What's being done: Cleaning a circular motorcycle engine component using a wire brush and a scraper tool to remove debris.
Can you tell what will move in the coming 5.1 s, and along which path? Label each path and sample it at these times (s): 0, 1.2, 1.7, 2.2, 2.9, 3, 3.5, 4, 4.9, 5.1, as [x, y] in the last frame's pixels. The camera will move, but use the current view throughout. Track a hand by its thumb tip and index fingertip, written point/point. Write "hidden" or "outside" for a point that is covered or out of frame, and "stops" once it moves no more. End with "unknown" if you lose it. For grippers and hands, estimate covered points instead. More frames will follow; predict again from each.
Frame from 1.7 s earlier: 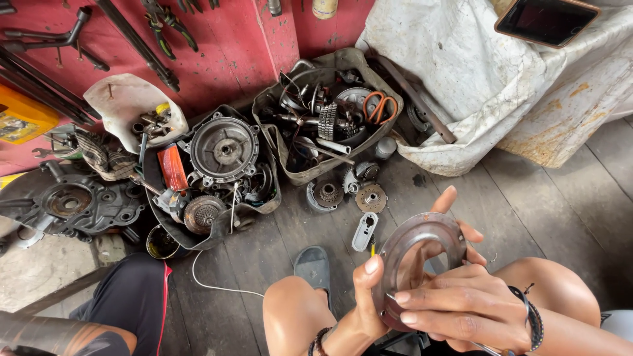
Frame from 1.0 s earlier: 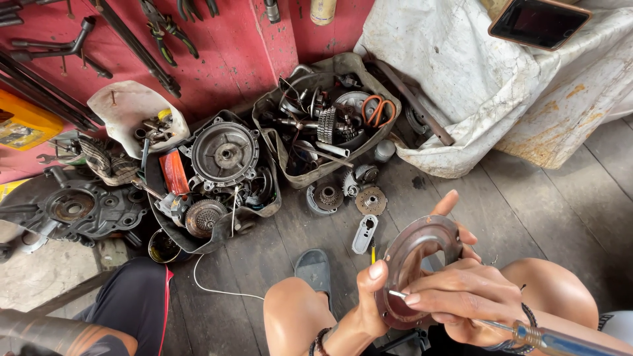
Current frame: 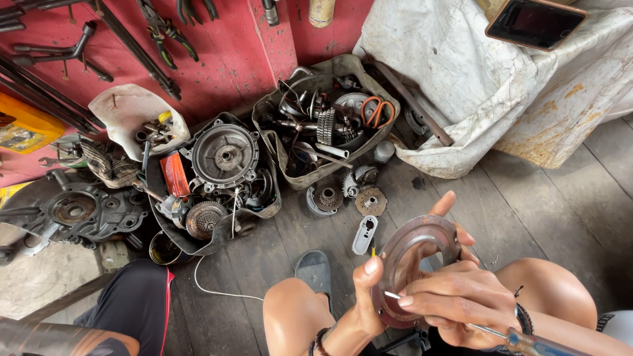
circular metal ring plate: [417, 270] [356, 238] [331, 240] [332, 239] [342, 246] [342, 250] [352, 244] [395, 245] [400, 243] [408, 245]
yellow-handled wire brush: [373, 252] [373, 252] [373, 252] [373, 252] [380, 270] [381, 273] [414, 267] [412, 279] [471, 263] [486, 258]
left hand: [375, 259]/[446, 199] [308, 234]/[356, 166] [277, 238]/[336, 168] [281, 237]/[345, 172] [286, 243]/[354, 175] [289, 245]/[359, 180] [310, 246]/[351, 169] [378, 252]/[410, 180] [380, 206]/[436, 192] [398, 216]/[438, 202]
right hand: [425, 309]/[413, 304] [406, 240]/[409, 247] [387, 260]/[392, 248] [383, 267]/[387, 261] [392, 279]/[397, 285] [394, 274]/[402, 283] [433, 259]/[419, 223] [423, 290]/[405, 283] [424, 270]/[406, 263] [434, 258]/[421, 252]

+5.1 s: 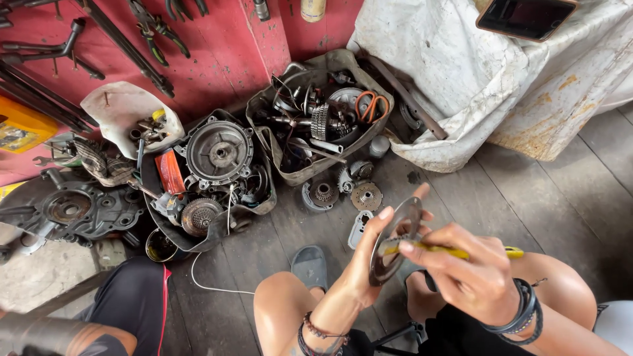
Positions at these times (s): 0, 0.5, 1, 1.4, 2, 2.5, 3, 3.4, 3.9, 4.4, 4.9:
circular metal ring plate: [396, 240] [416, 251] [417, 247] [421, 249] [423, 251] [384, 237] [378, 238] [391, 246] [376, 239] [372, 235] [385, 236]
yellow-handled wire brush: [450, 252] [499, 205] [475, 222] [478, 220] [480, 223] [437, 271] [425, 315] [418, 294] [411, 307] [411, 307] [422, 290]
left hand: [384, 211]/[427, 197] [418, 220]/[440, 200] [422, 224]/[441, 205] [424, 230]/[444, 207] [426, 233]/[450, 209] [349, 216]/[403, 170] [349, 227]/[390, 172] [376, 230]/[409, 181] [365, 225]/[391, 175] [349, 212]/[389, 176] [362, 205]/[406, 191]
right hand: [421, 254]/[407, 247] [434, 244]/[430, 256] [422, 267]/[417, 274] [429, 271]/[421, 278] [435, 267]/[426, 274] [411, 272]/[401, 253] [401, 288]/[396, 262] [399, 284]/[406, 263] [395, 285]/[399, 266] [387, 289]/[386, 274] [394, 284]/[387, 269]

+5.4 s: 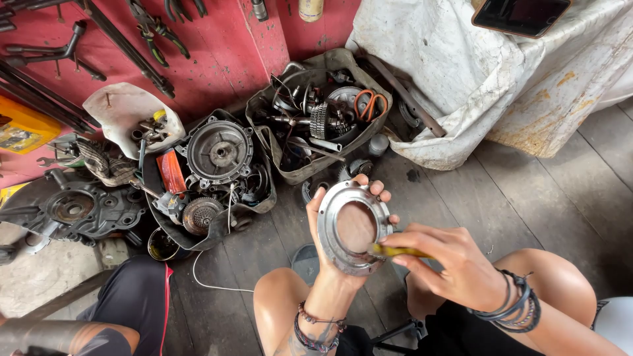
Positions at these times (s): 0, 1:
circular metal ring plate: [354, 227] [348, 245]
left hand: [320, 190]/[360, 181] [324, 257]/[328, 208]
right hand: [399, 263]/[387, 244] [386, 286]/[404, 266]

